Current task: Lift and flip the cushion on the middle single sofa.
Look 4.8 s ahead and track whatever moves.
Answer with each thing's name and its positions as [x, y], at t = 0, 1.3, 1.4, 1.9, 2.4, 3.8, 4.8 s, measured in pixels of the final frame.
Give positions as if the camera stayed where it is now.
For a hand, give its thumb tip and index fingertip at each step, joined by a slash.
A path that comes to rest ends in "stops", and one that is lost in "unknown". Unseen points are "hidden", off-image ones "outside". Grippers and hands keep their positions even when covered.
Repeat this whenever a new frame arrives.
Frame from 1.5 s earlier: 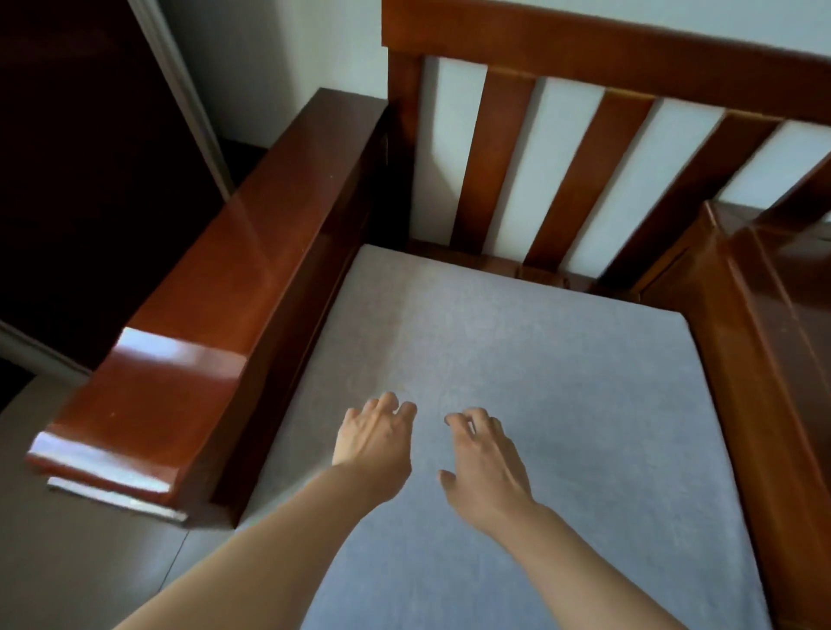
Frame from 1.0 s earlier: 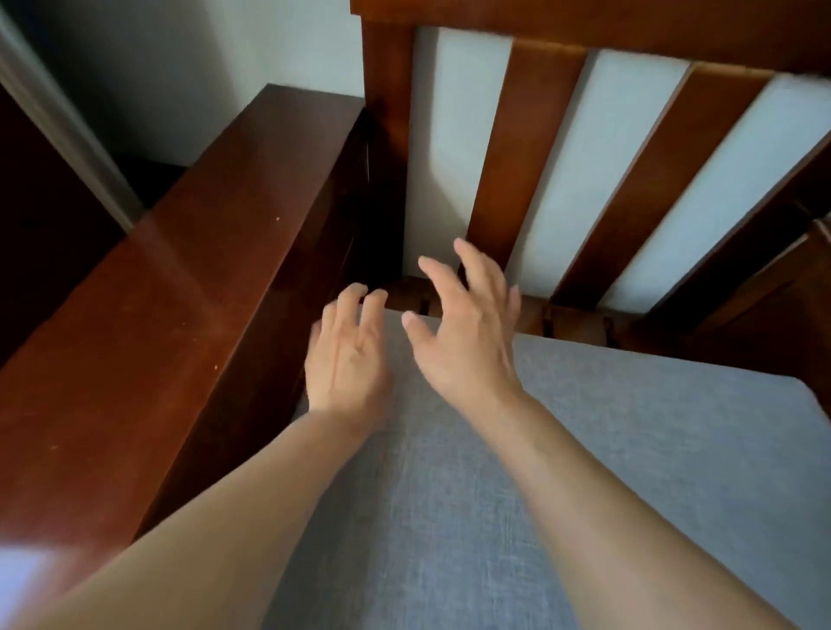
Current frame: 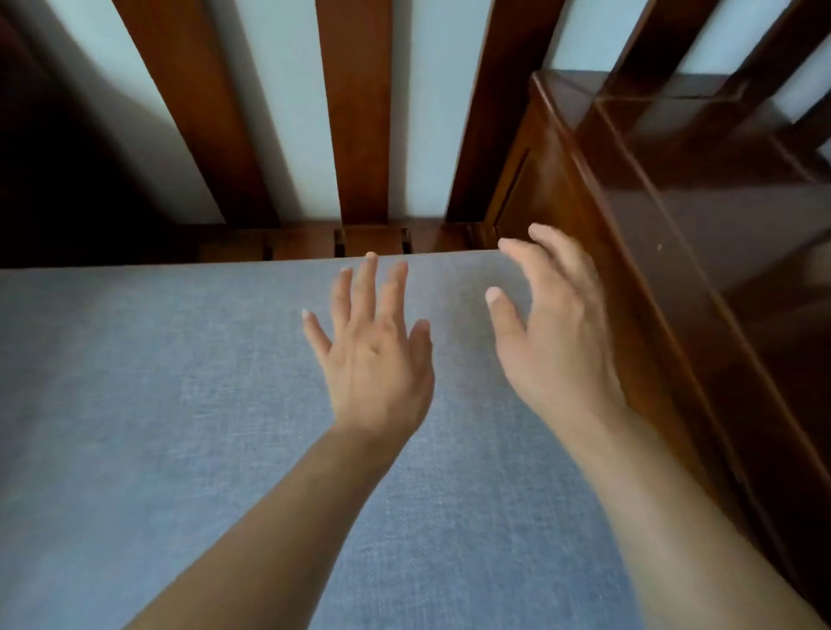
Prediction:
left hand: [417, 314]/[394, 256] outside outside outside outside outside outside
right hand: [503, 283]/[515, 231] outside outside unknown

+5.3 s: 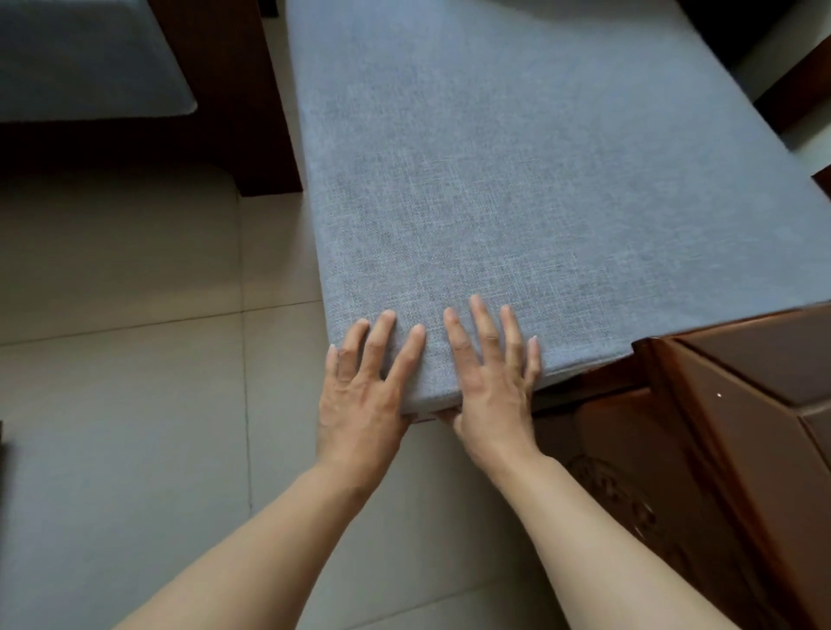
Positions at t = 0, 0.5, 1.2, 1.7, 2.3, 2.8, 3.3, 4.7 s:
grey fabric seat cushion: [532, 149] [514, 165] [489, 189] [488, 188] [537, 180] [612, 143] [634, 109] outside
left hand: [408, 418]/[413, 330] [395, 404]/[414, 363] [398, 418]/[442, 402] [403, 407]/[452, 396] [432, 361]/[456, 347] [434, 336]/[484, 271] [443, 309]/[507, 187] unknown
right hand: [454, 400]/[448, 306] [445, 402]/[458, 353] [452, 398]/[482, 382] [471, 388]/[470, 378] [490, 373]/[494, 337] [541, 321]/[580, 258] [582, 266]/[624, 187] unknown

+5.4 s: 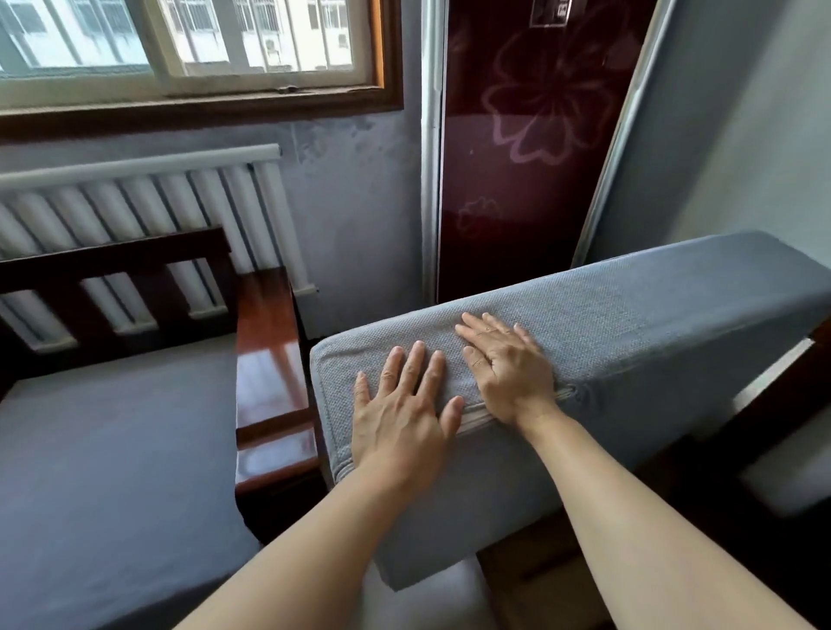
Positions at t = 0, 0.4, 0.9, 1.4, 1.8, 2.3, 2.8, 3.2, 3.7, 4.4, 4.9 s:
grey fabric seat cushion: [584, 377] [544, 355] [523, 320] [474, 329] [442, 328] [502, 324] [569, 316] [553, 299] [527, 282] [517, 276] [510, 272]
left hand: [462, 389]/[438, 339] [457, 376]/[458, 325] [434, 345]/[454, 306] [421, 337]/[448, 307] [379, 328]/[407, 305] [449, 316]/[473, 294] [515, 308]/[533, 287] [517, 277]/[521, 254] [496, 269]/[499, 245] [477, 261]/[464, 264] [480, 263]/[461, 272]
right hand: [465, 344]/[454, 321] [465, 336]/[473, 303] [464, 322]/[478, 294] [460, 338]/[496, 330] [350, 376]/[402, 386] [442, 365]/[488, 367] [514, 348]/[578, 341] [516, 321]/[593, 341] [487, 292]/[567, 320] [477, 274]/[557, 286] [462, 279]/[541, 286]

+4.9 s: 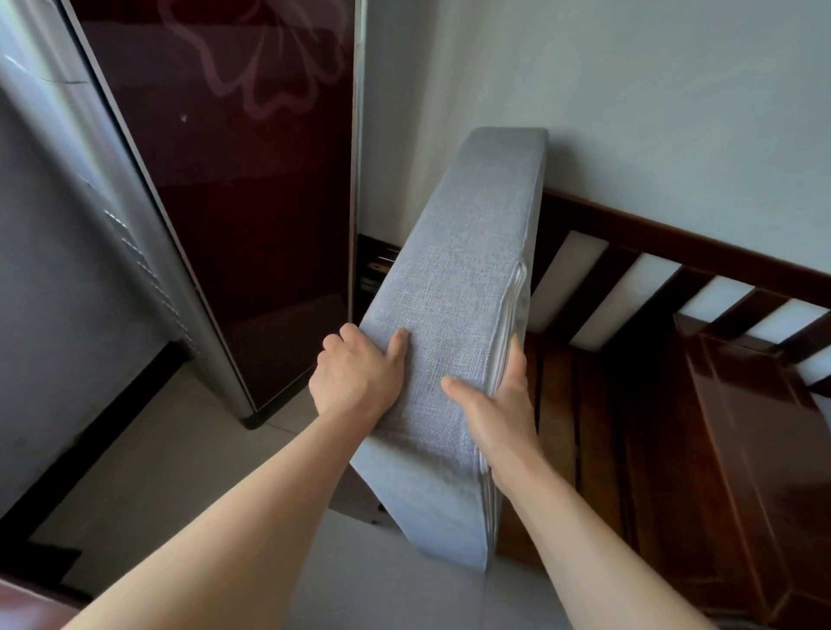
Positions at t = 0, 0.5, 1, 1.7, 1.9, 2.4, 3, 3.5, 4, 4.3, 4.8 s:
grey fabric seat cushion: [461, 325] [460, 329] [469, 342] [478, 349] [485, 352] [516, 389] [506, 387] [520, 380] [517, 368] [517, 350] [525, 321]
left hand: [400, 325]/[355, 338] [378, 346]/[340, 356] [365, 364]/[334, 385] [374, 374]/[348, 383] [396, 377]/[371, 366] [449, 473]/[474, 420] [489, 495]/[523, 439] [525, 475]/[530, 437] [520, 390]/[525, 356] [522, 338]/[525, 308] [527, 292]/[529, 268]
right hand: [436, 378]/[505, 325] [414, 410]/[493, 366] [399, 393]/[462, 346] [394, 406]/[447, 355] [407, 417]/[446, 359] [472, 527]/[484, 454] [505, 512]/[532, 476] [520, 500]/[530, 466] [508, 410]/[526, 376] [513, 353]/[528, 330] [525, 304]/[533, 289]

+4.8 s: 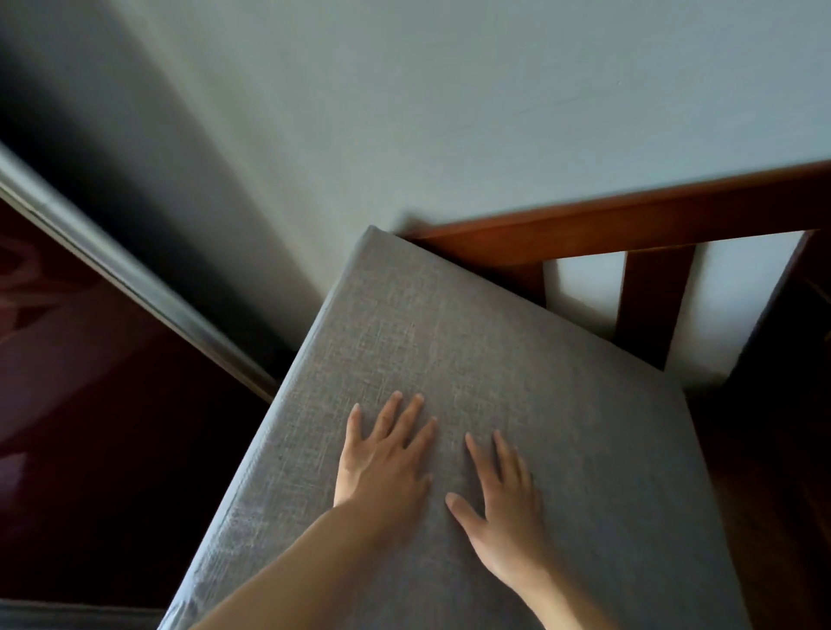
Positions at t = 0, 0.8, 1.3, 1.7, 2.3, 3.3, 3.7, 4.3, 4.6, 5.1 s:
grey fabric seat cushion: [467, 507] [454, 410] [483, 424] [520, 470] [496, 521] outside outside outside outside outside
left hand: [436, 463]/[437, 403] [508, 288]/[509, 244] [580, 382]/[577, 347] [682, 488]/[680, 441] [485, 439]/[471, 379] outside outside outside outside outside
right hand: [442, 489]/[471, 427] [545, 296]/[565, 270] [588, 391]/[602, 371] [698, 485]/[713, 466] [585, 426]/[611, 389] outside outside outside outside outside

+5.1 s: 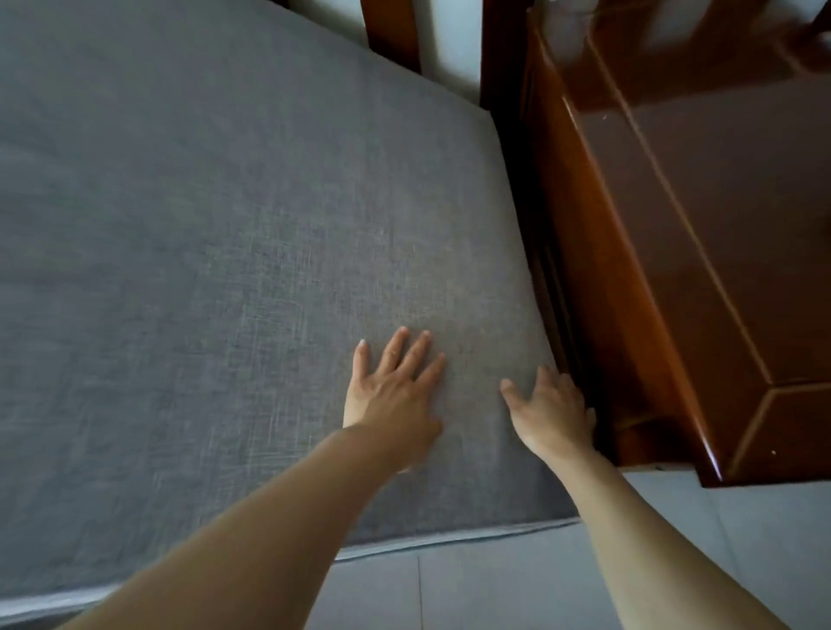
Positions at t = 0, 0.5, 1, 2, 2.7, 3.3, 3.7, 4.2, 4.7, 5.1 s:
grey fabric seat cushion: [247, 286] [208, 266] [208, 266] [213, 265] [186, 180] [243, 91] [325, 61] [356, 59] [459, 25] [531, 39]
left hand: [448, 401]/[443, 337] [265, 388]/[217, 293] outside outside outside unknown
right hand: [503, 372]/[543, 350] [380, 374]/[415, 281] outside outside outside unknown

